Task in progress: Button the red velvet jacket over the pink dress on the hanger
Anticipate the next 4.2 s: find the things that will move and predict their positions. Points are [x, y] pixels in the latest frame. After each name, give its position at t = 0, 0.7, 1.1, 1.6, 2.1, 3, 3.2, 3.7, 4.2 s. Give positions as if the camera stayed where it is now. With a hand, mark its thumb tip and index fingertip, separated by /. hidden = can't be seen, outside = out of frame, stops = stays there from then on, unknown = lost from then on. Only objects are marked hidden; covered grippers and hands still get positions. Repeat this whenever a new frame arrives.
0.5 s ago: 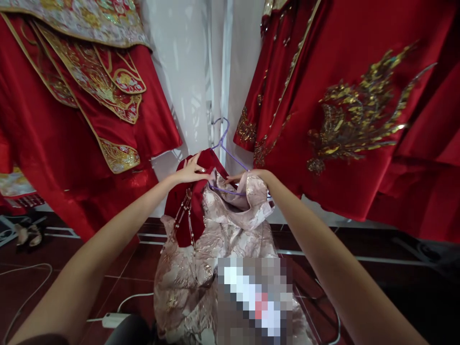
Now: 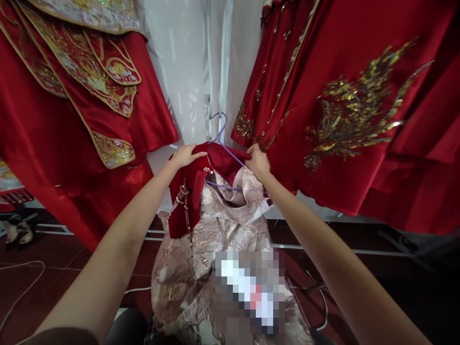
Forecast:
red velvet jacket: [198, 174] [212, 176] [218, 183] [221, 180] stops
left hand: [207, 155]/[199, 153] [211, 160]/[199, 157] [220, 182]/[209, 168] [213, 186]/[214, 180] [217, 187]/[218, 183] [221, 188]/[219, 187] [220, 188]/[219, 187] [217, 192]/[220, 186] [218, 211]/[220, 198]

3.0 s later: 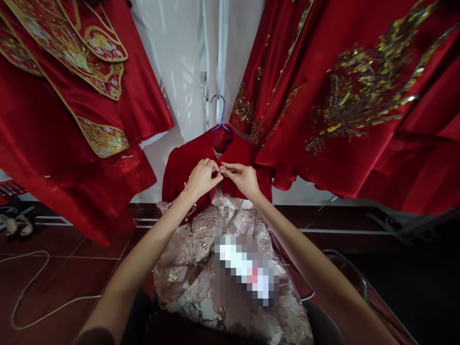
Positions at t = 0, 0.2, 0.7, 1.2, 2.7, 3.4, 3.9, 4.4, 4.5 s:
red velvet jacket: [218, 169] [218, 169] [217, 168] [219, 167] [221, 178] stops
left hand: [220, 175]/[218, 173] [219, 175]/[218, 174] [215, 178]/[218, 173] [217, 198]/[219, 185] [208, 197]/[207, 197] [195, 179]/[193, 179] [195, 183]/[197, 179] stops
right hand: [223, 172]/[222, 164] [223, 173]/[222, 164] [223, 189]/[230, 165] [269, 184]/[266, 181] [209, 201]/[213, 191] [202, 186]/[203, 180] [203, 184]/[202, 179] stops

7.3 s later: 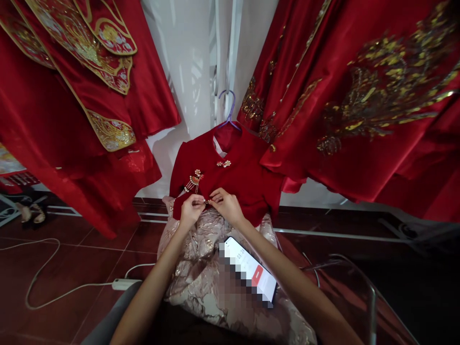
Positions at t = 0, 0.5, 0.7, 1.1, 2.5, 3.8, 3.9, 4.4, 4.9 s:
red velvet jacket: [226, 175] [225, 176] [225, 175] [226, 175] [226, 176] [236, 178] [237, 178] [237, 181] [232, 177]
left hand: [205, 206]/[203, 201] [207, 206]/[205, 201] [207, 205]/[206, 200] [205, 207]/[203, 201] [210, 209]/[207, 207] [228, 168]/[226, 165] [229, 167]/[227, 164] [228, 168]/[226, 167] [206, 154]/[212, 137]
right hand: [210, 203]/[212, 198] [211, 200]/[213, 198] [211, 200]/[211, 199] [216, 201]/[215, 198] [214, 208]/[212, 204] [238, 227]/[236, 218] [239, 226]/[237, 218] [241, 189]/[240, 182] [222, 148]/[252, 144]

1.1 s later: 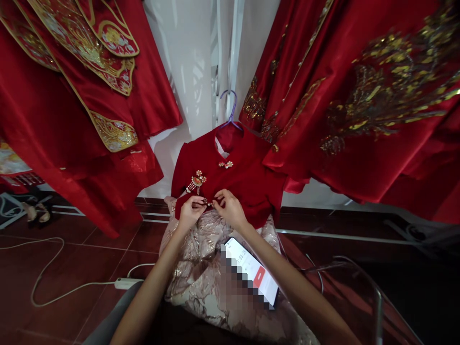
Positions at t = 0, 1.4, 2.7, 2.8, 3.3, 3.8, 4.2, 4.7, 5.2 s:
red velvet jacket: [227, 175] [228, 176] [238, 179] [239, 179] [240, 181] [234, 177] [231, 145] [229, 147] hidden
pink brocade dress: [221, 241] [221, 241] [221, 241] [221, 241] [221, 241] [221, 241] [221, 241] [221, 241] [229, 230]
left hand: [206, 207]/[205, 201] [212, 209]/[208, 207] [229, 168]/[228, 165] [230, 167]/[229, 164] [230, 168]/[228, 168] [207, 154]/[213, 137] [195, 154]/[196, 138] [187, 146]/[188, 147] unknown
right hand: [217, 202]/[216, 199] [216, 208]/[214, 205] [240, 227]/[238, 219] [241, 227]/[239, 219] [243, 190]/[242, 182] [224, 148]/[254, 143] [248, 149]/[271, 146] [250, 152]/[265, 154] [284, 146]/[278, 151]

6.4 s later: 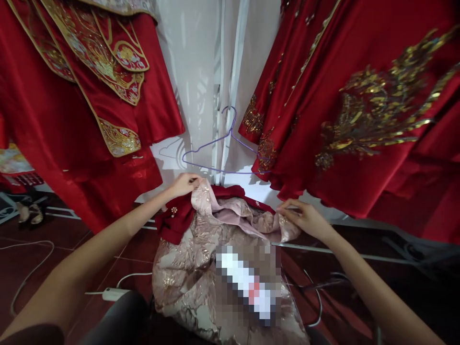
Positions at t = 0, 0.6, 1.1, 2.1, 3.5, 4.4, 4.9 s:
red velvet jacket: [175, 217] [175, 217] [175, 217] [175, 217] [176, 216] [190, 183] [193, 187]
pink brocade dress: [223, 251] [223, 248] [220, 248] [226, 248] [224, 243] stops
left hand: [201, 182]/[204, 184] [231, 188]/[232, 192] [226, 191]/[229, 195] [232, 183]/[235, 185] [188, 195]/[186, 186] [214, 131]/[212, 132] [218, 152]/[209, 157]
right hand: [280, 211]/[280, 212] [279, 162]/[279, 164] [293, 164]/[294, 165] [263, 149]/[263, 151] [264, 149]/[264, 155] [261, 154]/[261, 158] [238, 157]/[244, 161]

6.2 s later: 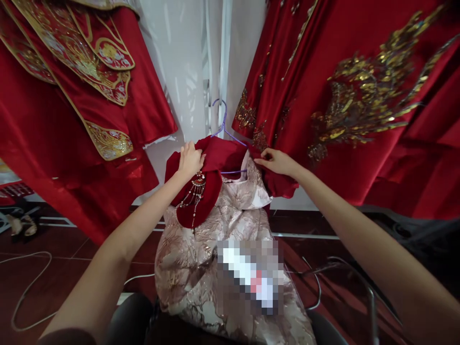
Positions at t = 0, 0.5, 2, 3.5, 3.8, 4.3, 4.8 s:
red velvet jacket: [210, 174] [215, 177] [218, 179] [220, 176] [221, 185] stops
left hand: [206, 156]/[202, 158] [211, 159]/[206, 161] [220, 181]/[220, 181] [214, 183]/[219, 186] [211, 180]/[219, 188] [231, 198]/[228, 191] [214, 175]/[211, 181]
right hand: [255, 160]/[263, 159] [229, 174]/[236, 171] [224, 178]/[223, 172] [274, 173]/[273, 172] [264, 200]/[260, 205] [237, 195]/[231, 198] [221, 189]/[220, 182]

